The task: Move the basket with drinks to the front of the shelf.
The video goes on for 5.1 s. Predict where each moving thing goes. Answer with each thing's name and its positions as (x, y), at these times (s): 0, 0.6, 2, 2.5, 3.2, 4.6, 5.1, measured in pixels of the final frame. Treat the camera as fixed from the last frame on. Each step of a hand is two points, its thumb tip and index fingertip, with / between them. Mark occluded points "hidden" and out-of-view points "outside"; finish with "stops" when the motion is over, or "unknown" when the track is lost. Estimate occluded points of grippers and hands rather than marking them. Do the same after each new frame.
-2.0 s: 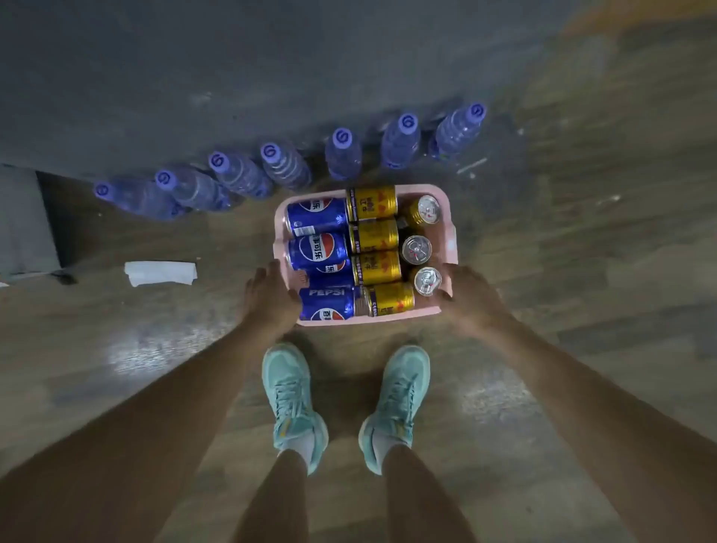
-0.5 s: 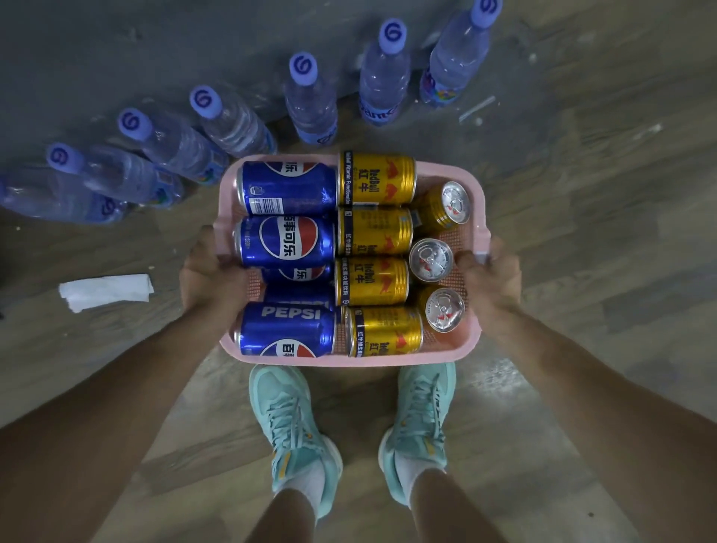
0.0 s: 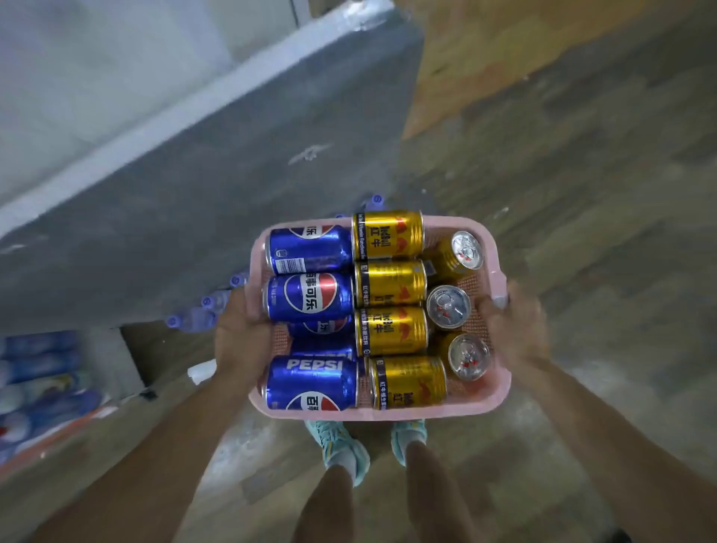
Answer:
pink plastic basket of drinks: (378, 318) (649, 348) hidden hidden hidden hidden hidden
yellow Red Bull can 1: (389, 234) outside hidden hidden hidden hidden hidden
yellow Red Bull can 2: (456, 255) outside hidden hidden hidden hidden hidden
yellow Red Bull can 3: (465, 356) outside hidden hidden hidden hidden hidden
yellow Red Bull can 4: (447, 307) outside hidden hidden hidden hidden hidden
left hand: (264, 303)/(262, 300) (336, 130)/(307, 168) unknown
right hand: (485, 292)/(487, 294) outside unknown

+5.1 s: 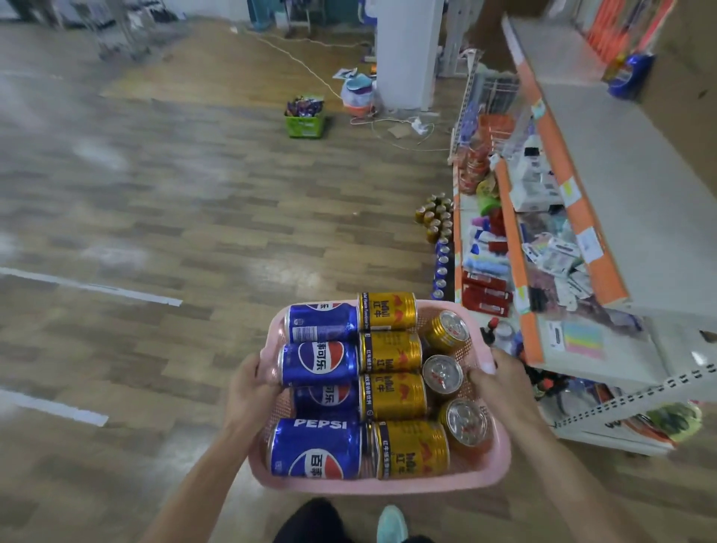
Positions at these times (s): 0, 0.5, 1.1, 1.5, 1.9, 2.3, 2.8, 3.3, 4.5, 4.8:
pink plastic basket of drinks: (379, 394) (345, 252) (348, 165) (360, 130) (367, 102) (380, 83) (405, 67) (420, 63) (419, 155) (424, 167)
yellow Red Bull can 1: (387, 310) (359, 200) (357, 124) (367, 96) (378, 77) (395, 62) (422, 52) (444, 56) (436, 155) (440, 168)
yellow Red Bull can 2: (444, 333) (398, 217) (387, 136) (393, 107) (400, 87) (413, 74) (437, 65) (448, 71) (431, 169) (436, 181)
yellow Red Bull can 3: (464, 423) (399, 272) (390, 174) (397, 136) (396, 108) (403, 92) (424, 79) (426, 78) (408, 168) (415, 180)
yellow Red Bull can 4: (441, 376) (390, 246) (383, 157) (390, 123) (393, 99) (404, 84) (427, 73) (434, 74) (419, 167) (425, 179)
left hand: (285, 380)/(280, 374) (279, 241)/(279, 236) (294, 158)/(293, 156) (313, 128)/(313, 125) (326, 102)/(328, 97) (347, 75)/(349, 72) (380, 59)/(380, 57) (411, 55)/(409, 55) (424, 145)/(422, 144) (427, 157)/(427, 158)
right hand: (470, 370)/(465, 364) (415, 245)/(414, 240) (403, 165)/(401, 161) (408, 130)/(405, 125) (409, 106)/(407, 102) (418, 92)/(417, 90) (438, 79)/(437, 76) (443, 75)/(441, 76) (420, 171)/(420, 170) (427, 183)/(425, 182)

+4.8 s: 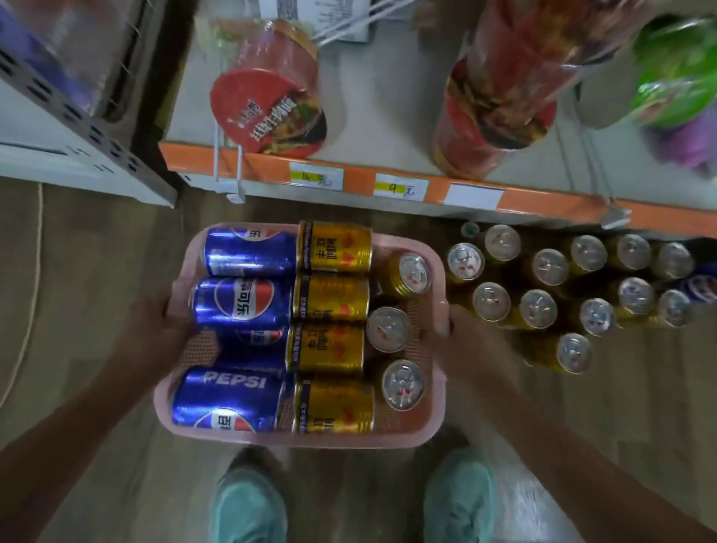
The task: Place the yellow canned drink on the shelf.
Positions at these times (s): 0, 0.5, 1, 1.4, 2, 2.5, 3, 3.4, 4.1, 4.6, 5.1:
pink plastic basket of drinks: (308, 334) (320, 303) (319, 291) stops
yellow Red Bull can 1: (335, 246) (333, 224) (330, 229) (347, 228) (348, 220) (347, 220) (334, 258) (377, 305) hidden hidden hidden
yellow Red Bull can 2: (402, 275) (393, 252) (390, 258) (391, 259) (383, 255) (394, 253) (395, 259) (458, 314) hidden hidden hidden
yellow Red Bull can 3: (400, 383) (385, 346) stops
yellow Red Bull can 4: (388, 329) (378, 300) (379, 300) (379, 300) (379, 300) (379, 300) (379, 300) (379, 300) (379, 300) (379, 300) hidden
left hand: (210, 311)/(202, 314) (218, 269)/(211, 268) (208, 275)/(200, 253) (348, 255)/(353, 207) (371, 241)/(362, 191) (371, 211)/(362, 197) (367, 238)/(352, 218) (436, 266)/(395, 248) unknown
right hand: (422, 323)/(422, 332) (407, 289)/(415, 301) (415, 303)/(429, 305) (410, 281)/(389, 228) (404, 276)/(385, 234) (380, 271)/(396, 210) (399, 225)/(374, 226) (449, 266)/(436, 273) unknown

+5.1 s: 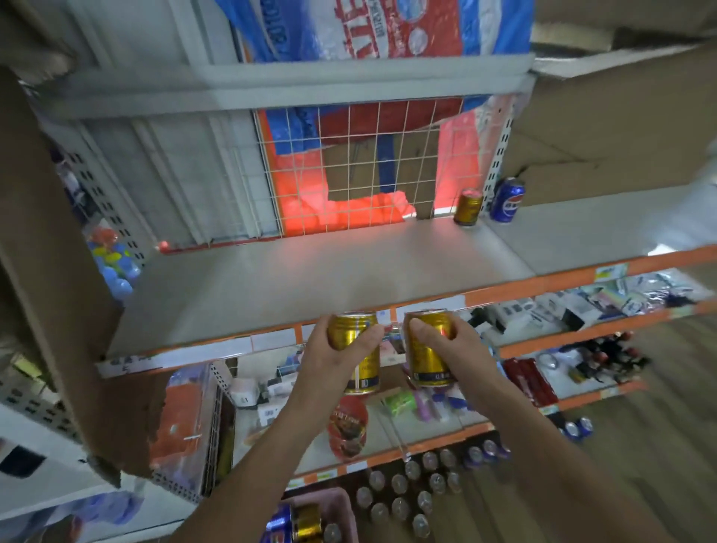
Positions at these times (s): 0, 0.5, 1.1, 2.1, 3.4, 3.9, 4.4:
yellow Red Bull can 1: (354, 353) (445, 284) (465, 242) (447, 253) (439, 209) (433, 205) (430, 205)
yellow Red Bull can 2: (429, 348) (515, 273) (504, 235) (485, 247) (464, 204) (460, 198) (456, 195)
left hand: (383, 325)/(365, 315) (457, 273)/(432, 267) (464, 255)/(438, 236) (453, 283)/(427, 253) (439, 236)/(422, 215) (434, 230)/(412, 215) (430, 230)/(409, 214)
right hand: (414, 325)/(418, 319) (484, 262)/(489, 260) (474, 247)/(479, 231) (472, 280)/(482, 254) (453, 231)/(461, 214) (451, 224)/(463, 216) (445, 219)/(460, 212)

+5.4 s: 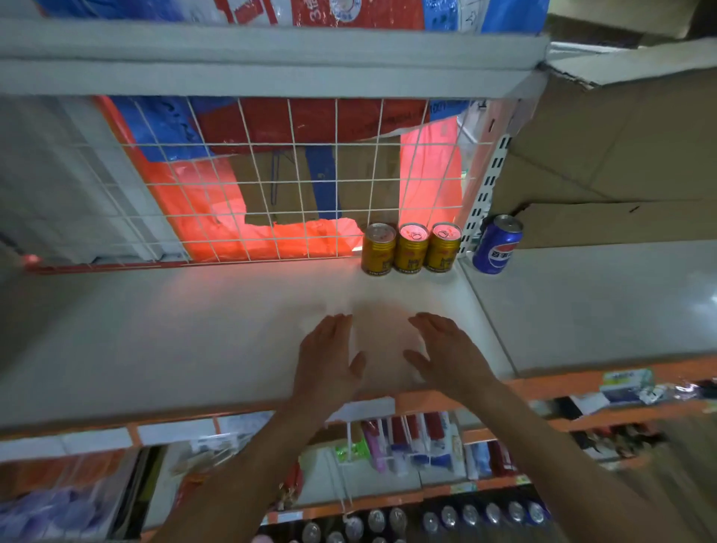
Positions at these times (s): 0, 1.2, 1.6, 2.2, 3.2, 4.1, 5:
left hand: (362, 349)/(349, 314) outside outside outside outside outside outside
right hand: (406, 350)/(411, 314) outside outside outside outside outside outside

